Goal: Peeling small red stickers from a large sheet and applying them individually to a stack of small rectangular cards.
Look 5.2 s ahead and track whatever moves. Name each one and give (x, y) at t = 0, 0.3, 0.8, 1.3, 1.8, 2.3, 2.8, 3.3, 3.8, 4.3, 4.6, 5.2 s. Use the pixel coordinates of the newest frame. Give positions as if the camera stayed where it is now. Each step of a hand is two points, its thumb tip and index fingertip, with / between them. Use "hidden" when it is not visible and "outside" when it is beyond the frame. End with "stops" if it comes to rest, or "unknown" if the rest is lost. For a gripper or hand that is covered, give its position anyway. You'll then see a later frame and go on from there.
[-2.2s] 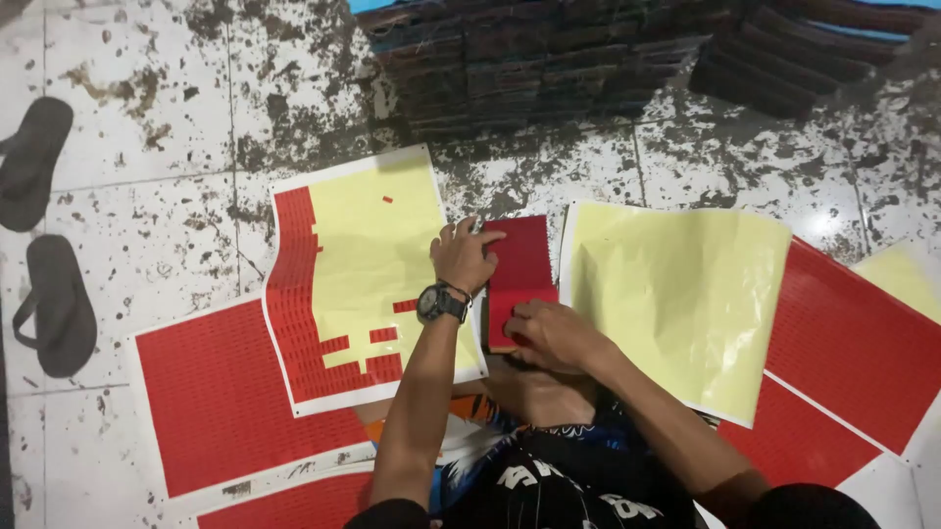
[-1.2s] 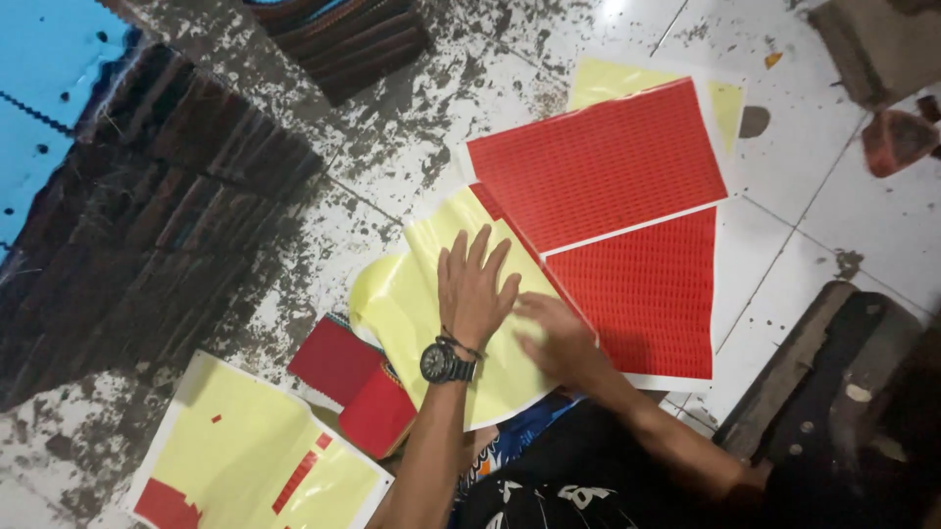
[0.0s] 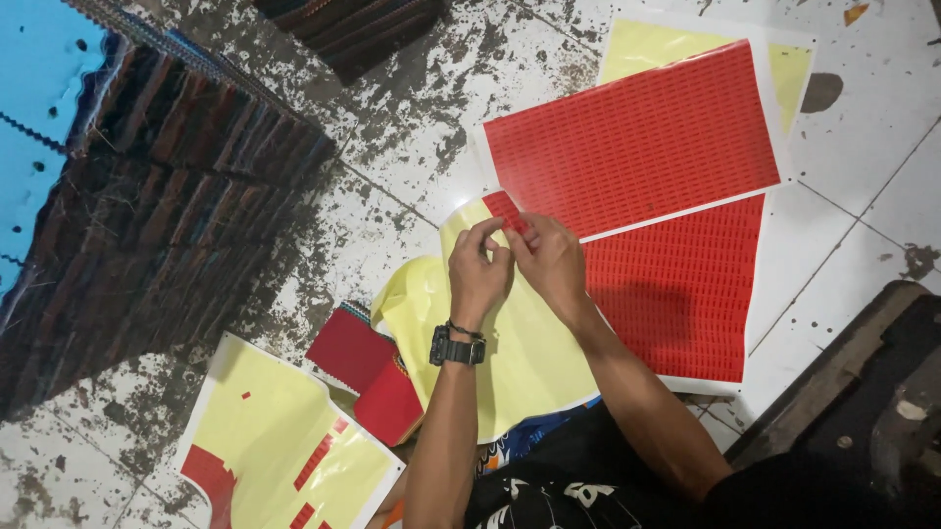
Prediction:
left hand: (501, 252)/(503, 224) (500, 252)/(504, 224) (500, 245)/(506, 222) (484, 238)/(490, 224) (500, 245)/(497, 226) (500, 235)/(497, 226) (502, 230)/(493, 216) (497, 234)/(491, 222) (486, 231)/(476, 217) (485, 232)/(461, 182) (500, 227)/(463, 180) (503, 228)/(468, 183)
right hand: (510, 235)/(518, 223) (506, 241)/(516, 228) (508, 242)/(511, 227) (500, 257)/(512, 227) (516, 227)/(520, 222) (520, 241)/(521, 207) (516, 247)/(507, 224) (515, 248)/(507, 221) (500, 230)/(510, 219) (502, 246)/(513, 231) (503, 244)/(510, 238) (504, 245)/(507, 239)

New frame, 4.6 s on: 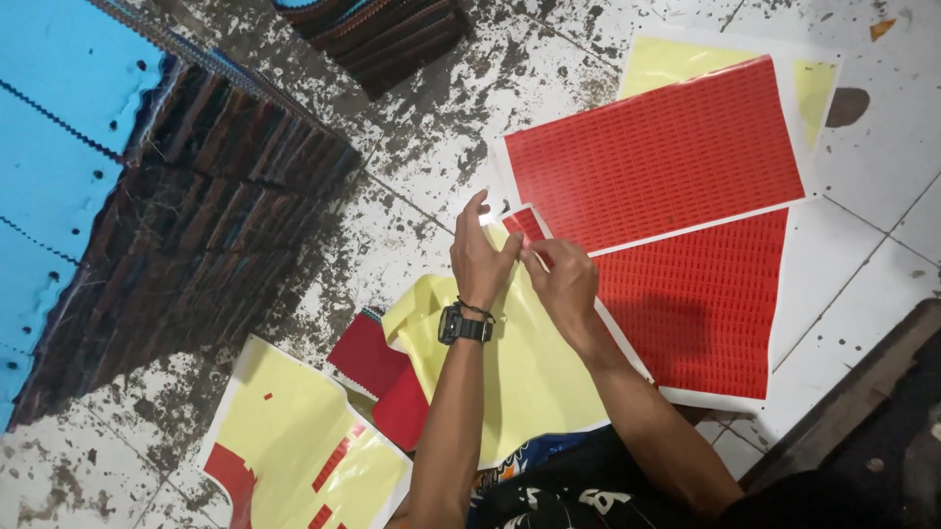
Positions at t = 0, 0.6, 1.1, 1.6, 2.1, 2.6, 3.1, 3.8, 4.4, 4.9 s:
nearly empty yellow sticker backing sheet: (509, 347) (509, 347) (512, 344) (509, 346) (511, 344) (509, 345) (511, 343) (506, 344) (508, 328) (509, 307)
left hand: (520, 238)/(485, 192) (523, 238)/(490, 194) (517, 235)/(488, 205) (518, 232)/(488, 176) (521, 238)/(473, 188) (508, 224)/(481, 171) (505, 225)/(470, 178) (500, 218)/(473, 166) (484, 193)/(455, 170) (496, 208)/(451, 172)
right hand: (523, 254)/(530, 248) (524, 255)/(527, 249) (535, 253)/(536, 222) (522, 251)/(524, 246) (531, 252)/(525, 224) (516, 245)/(523, 233) (524, 238)/(525, 219) (516, 242)/(517, 233) (517, 232)/(522, 225) (512, 234)/(536, 201)

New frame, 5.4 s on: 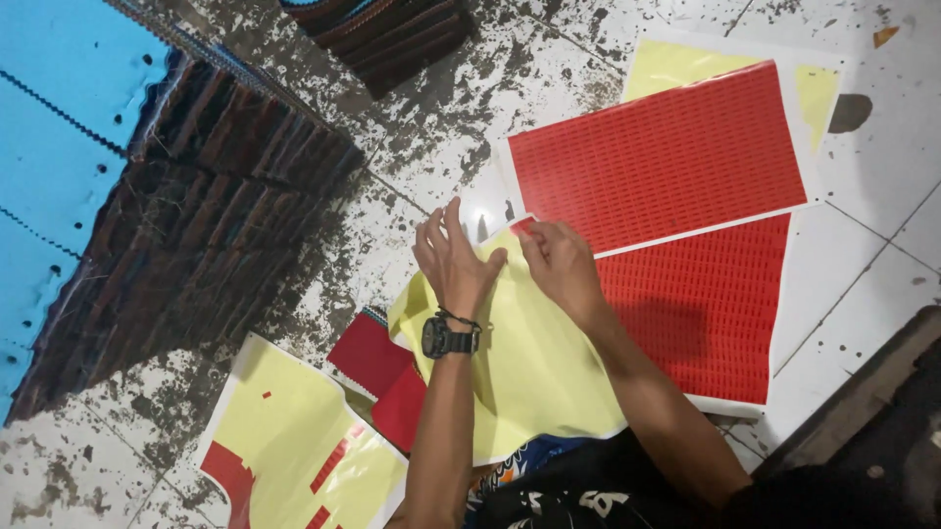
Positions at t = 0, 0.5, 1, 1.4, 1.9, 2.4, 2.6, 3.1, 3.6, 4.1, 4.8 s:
nearly empty yellow sticker backing sheet: (509, 347) (506, 348) (509, 345) (515, 336) (513, 337) (509, 337) (510, 332) (500, 284) stops
stack of colored rectangular swatch cards: (382, 378) (382, 378) (382, 378) (382, 378) (382, 378) (382, 378) (382, 378) (382, 378) (382, 378) (382, 378) (411, 364)
left hand: (500, 255)/(456, 200) (501, 257)/(456, 202) (497, 248)/(455, 200) (443, 215)/(446, 167) (471, 192)/(465, 154) (389, 244)/(379, 214) (385, 288)/(373, 267) (306, 379)/(318, 337) (267, 411)/(294, 364) (276, 415)/(313, 384) (355, 365)/(353, 364)
right hand: (519, 240)/(527, 230) (513, 243)/(518, 232) (513, 247)/(516, 240) (537, 254)/(538, 251) (508, 256)/(513, 245) (518, 229)/(525, 227) (526, 226)/(528, 224) (413, 385)/(413, 377) (347, 395)/(345, 368) (334, 390)/(336, 384) (360, 332)/(368, 332)

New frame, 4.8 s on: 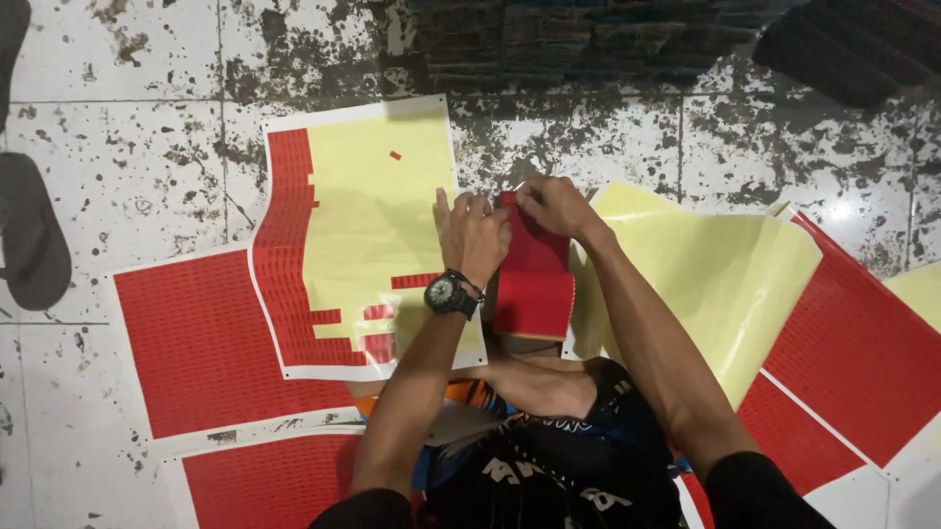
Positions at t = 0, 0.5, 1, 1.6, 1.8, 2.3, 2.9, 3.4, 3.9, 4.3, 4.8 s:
left hand: (506, 223)/(502, 219) (506, 220)/(506, 212) (484, 214)/(492, 182) (497, 213)/(498, 175) (503, 216)/(501, 214) (503, 218)/(504, 209) (501, 223)/(512, 210) (490, 204)/(492, 169) (492, 203)/(501, 173) (505, 220)/(501, 217) (504, 221)/(508, 210)
right hand: (524, 201)/(526, 208) (525, 199)/(528, 181) (531, 205)/(538, 210) (527, 210)/(525, 210) (524, 211)/(522, 212) (517, 204)/(520, 208) (527, 198)/(529, 201) (528, 235)/(527, 226) (526, 217)/(523, 216) (523, 206)/(521, 209) (518, 200)/(521, 207)

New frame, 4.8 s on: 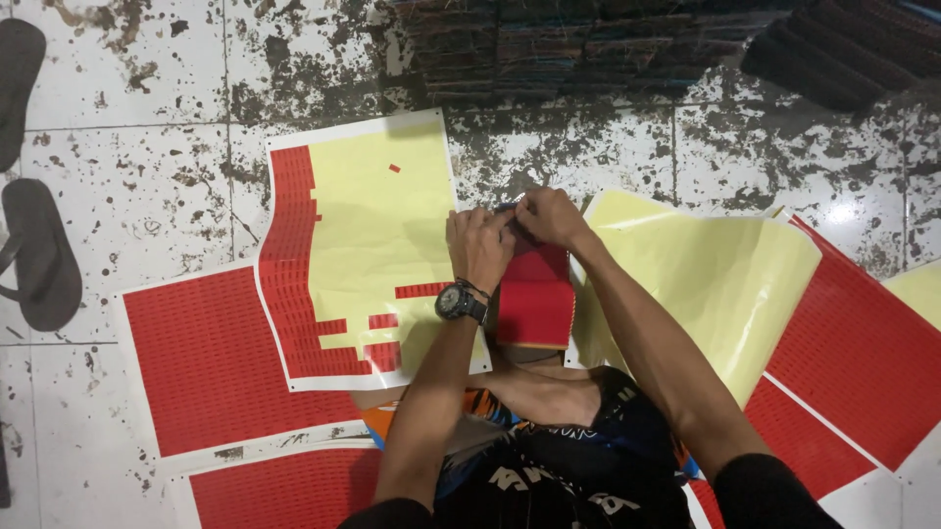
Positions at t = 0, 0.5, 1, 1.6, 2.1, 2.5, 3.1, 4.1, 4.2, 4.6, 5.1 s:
left hand: (505, 230)/(509, 219) (505, 230)/(507, 217) (491, 206)/(490, 179) (499, 214)/(498, 181) (504, 229)/(504, 220) (507, 228)/(515, 216) (481, 206)/(485, 194) (500, 226)/(499, 215) (500, 228)/(497, 216) (502, 229)/(507, 219) (504, 229)/(514, 217)
right hand: (518, 209)/(522, 216) (530, 208)/(534, 212) (527, 246)/(525, 234) (522, 227)/(519, 227) (522, 219)/(518, 222) (531, 213)/(540, 204) (531, 234)/(531, 233) (529, 218)/(525, 220) (524, 222)/(517, 226) (511, 221)/(513, 223) (530, 212)/(528, 210)

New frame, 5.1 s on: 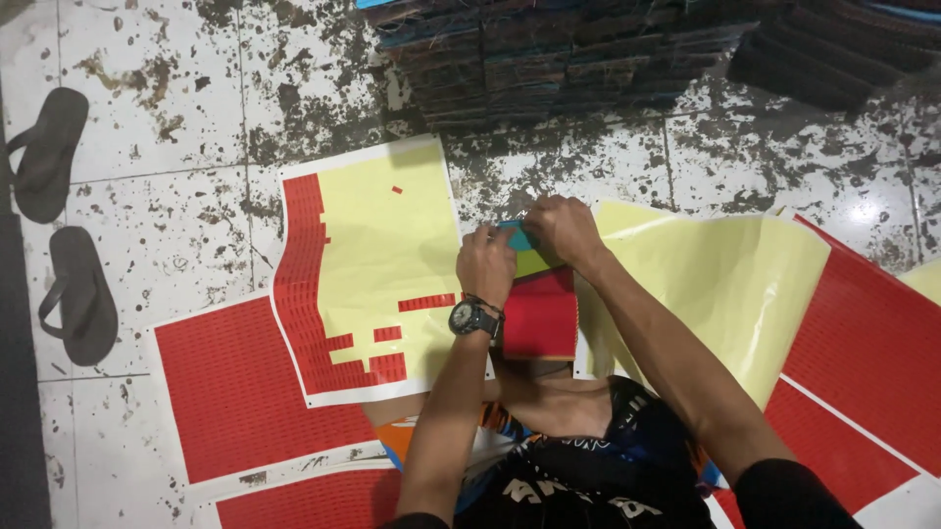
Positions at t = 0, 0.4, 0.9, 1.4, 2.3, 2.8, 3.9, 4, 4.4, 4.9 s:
small red sticker: hidden hidden (514, 253) (513, 229) (512, 231) hidden hidden hidden hidden hidden
left hand: (504, 244)/(513, 232) (480, 208)/(489, 196) (491, 203)/(493, 196) (505, 245)/(497, 230) (500, 246)/(501, 227) (483, 219)/(484, 205) (497, 244)/(492, 230) (501, 246)/(495, 231) (503, 246)/(512, 235) (500, 245)/(506, 228)
right hand: (530, 226)/(528, 225) (528, 267)/(523, 257) (520, 257)/(517, 252) (518, 232)/(517, 238) (530, 233)/(530, 220) (540, 254)/(539, 249) (527, 235)/(527, 239) (524, 233)/(523, 239) (518, 234)/(523, 236) (545, 228)/(547, 230)

